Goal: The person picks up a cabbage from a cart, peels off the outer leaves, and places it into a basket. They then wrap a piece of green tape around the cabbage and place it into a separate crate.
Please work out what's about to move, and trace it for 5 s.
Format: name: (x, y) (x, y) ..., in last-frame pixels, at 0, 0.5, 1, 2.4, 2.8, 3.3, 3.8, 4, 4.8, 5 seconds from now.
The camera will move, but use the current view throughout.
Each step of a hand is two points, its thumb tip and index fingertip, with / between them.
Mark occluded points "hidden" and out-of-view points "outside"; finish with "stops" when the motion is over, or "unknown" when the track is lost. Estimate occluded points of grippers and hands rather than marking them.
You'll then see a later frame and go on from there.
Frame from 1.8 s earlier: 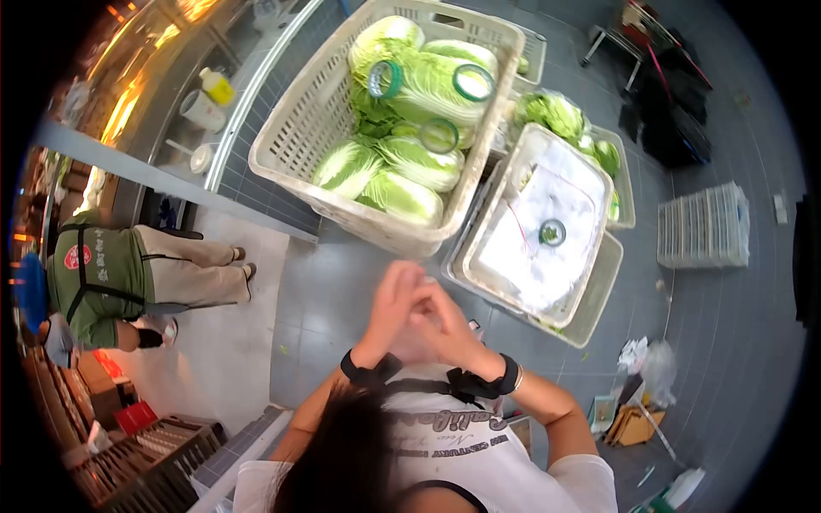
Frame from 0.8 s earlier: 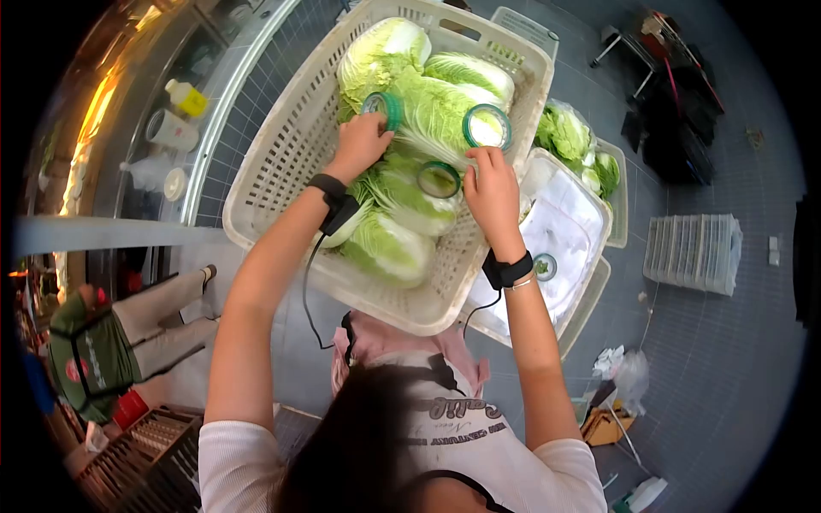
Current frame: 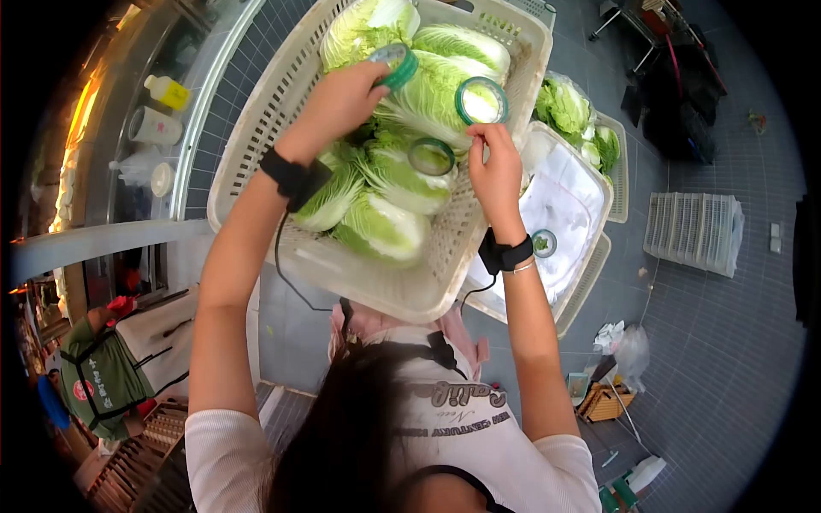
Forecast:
large napa cabbage: (439, 96) (439, 96) (439, 96) (439, 96) (439, 96) (439, 96) (439, 96) (439, 96) (424, 95) (418, 106)
thick green tape roll: (394, 65) (344, 204) (328, 210) stops
dark green tape roll: (431, 156) (431, 156) (431, 156) (349, 190) (341, 195) (331, 202) stops
thin green tape roll: (481, 103) (481, 103) (477, 102) (480, 103) (479, 103) (481, 103) (480, 101) (480, 102) (347, 133) (338, 135)
left hand: (385, 94)/(377, 85) (352, 197)/(340, 194) (425, 172)/(419, 165) (352, 229)/(350, 211) (424, 148)/(404, 148) (474, 143)/(458, 143) (484, 140)/(478, 134) (471, 135)/(469, 130) (337, 106)/(346, 109) (330, 106)/(338, 108)
right hand: (479, 139)/(475, 132) (484, 149)/(477, 136) (488, 147)/(479, 132) (483, 144)/(477, 139) (480, 144)/(475, 140) (481, 142)/(477, 141) (485, 142)/(484, 136) (485, 141)/(485, 128) (451, 74)/(463, 62) (430, 106)/(447, 89)

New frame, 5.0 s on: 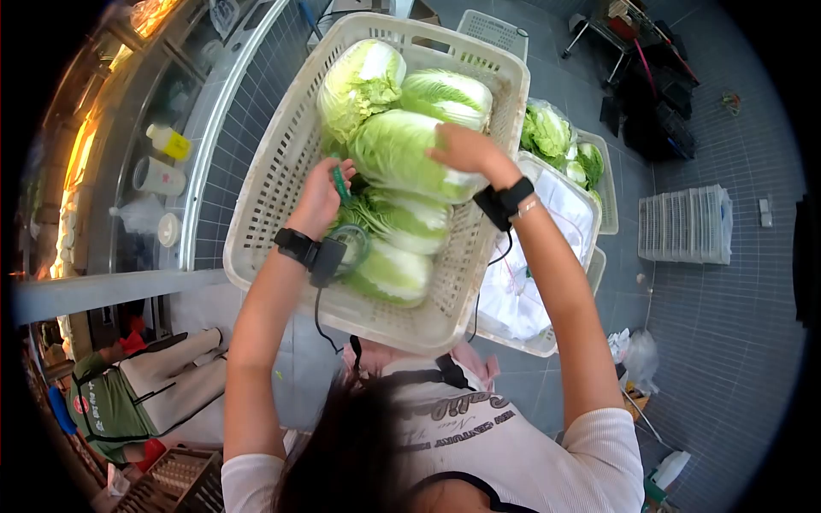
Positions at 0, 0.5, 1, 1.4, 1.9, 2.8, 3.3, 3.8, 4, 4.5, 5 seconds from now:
large napa cabbage: (413, 154) (413, 180) (413, 180) (410, 178) (400, 186) (464, 195) (639, 316) (554, 301) stops
thin green tape roll: (340, 185) (326, 188) (330, 188) (336, 152) (339, 163) (479, 221) (583, 276) (516, 281) (508, 275) (545, 289) (579, 307)
left hand: (333, 159)/(340, 160) (329, 174)/(331, 175) (337, 179)/(339, 176) (350, 160)/(333, 160) (350, 156)/(350, 165) (309, 105)/(314, 95) (613, 294)/(596, 282) (526, 287)/(518, 285) (514, 280)/(509, 278) (551, 303)/(551, 296) (576, 322)/(581, 318)
right hand: (425, 155)/(438, 136) (435, 270)/(429, 242) (440, 270)/(440, 246) (438, 196)/(441, 194) (432, 198)/(458, 198) (458, 301)/(538, 257) (633, 351)/(638, 330) (556, 332)/(566, 326) (562, 335)/(572, 327) (574, 335)/(579, 328) (586, 311)/(583, 305)

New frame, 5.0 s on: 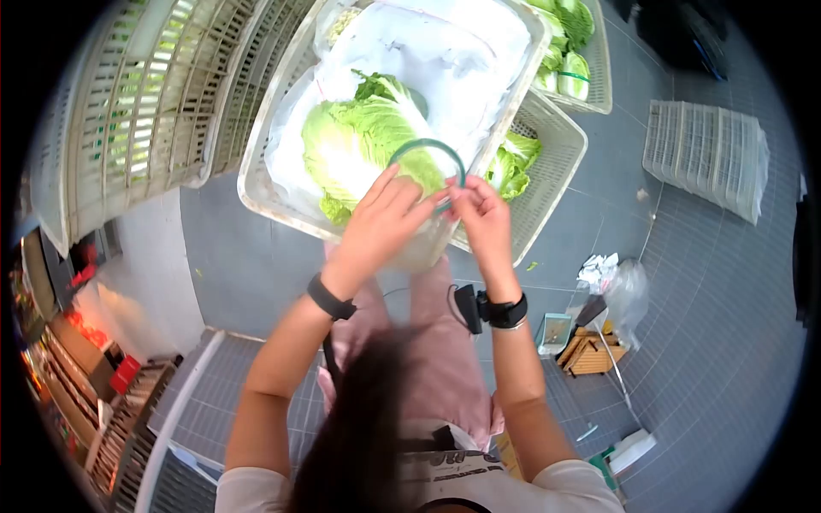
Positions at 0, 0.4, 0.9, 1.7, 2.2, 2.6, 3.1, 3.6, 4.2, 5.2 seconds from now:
large napa cabbage: (366, 151) (366, 151) (379, 160) (376, 163) (382, 159) (385, 163) (385, 149) (385, 155) (367, 182) (382, 160)
thin green tape roll: (427, 176) (480, 93) (471, 95) stops
torn outer cabbage leaf: hidden hidden hidden (513, 210) (503, 244) (515, 224) (520, 245) (568, 217) hidden hidden
left hand: (415, 210)/(427, 202) (392, 235)/(389, 237) (390, 196)/(351, 184) (385, 180)/(333, 165) (401, 153)/(348, 119) (396, 159)/(342, 128) (407, 146)/(358, 114) (406, 157)/(365, 124) (353, 226)/(317, 201) (398, 211)/(338, 173)
right hand: (454, 188)/(452, 174) (484, 128)/(499, 108) (421, 172)/(438, 145) (485, 224)/(498, 213) (476, 246)/(478, 238) (542, 289)/(580, 287) (451, 206)/(453, 204) (531, 237)/(537, 225) (431, 182)/(432, 165) (405, 213)/(441, 164)

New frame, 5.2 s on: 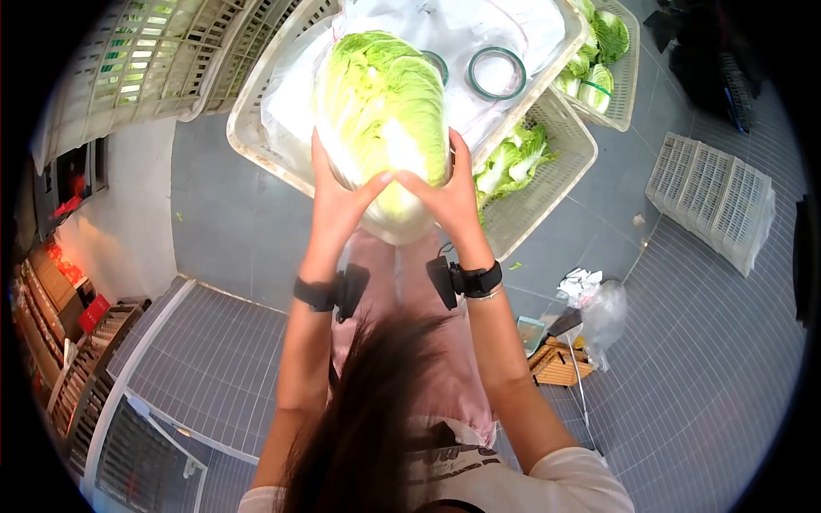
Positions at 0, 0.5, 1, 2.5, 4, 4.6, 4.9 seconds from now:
large napa cabbage: (385, 115) (386, 123) (389, 125) (390, 103) (396, 100) (390, 107) (388, 111)
long pale green cabbage leaf: hidden hidden hidden (338, 135) (307, 150) (318, 178) (310, 217)
left hand: (392, 170)/(334, 119) (346, 193)/(327, 178) (354, 211)/(350, 216) (349, 161)/(338, 151) (352, 186)/(336, 177) (394, 194)/(383, 175) (387, 195)/(376, 178)
right hand: (399, 175)/(447, 133) (418, 175)/(455, 145) (457, 188)/(465, 170) (405, 150)/(447, 118) (385, 142)/(458, 91) stops

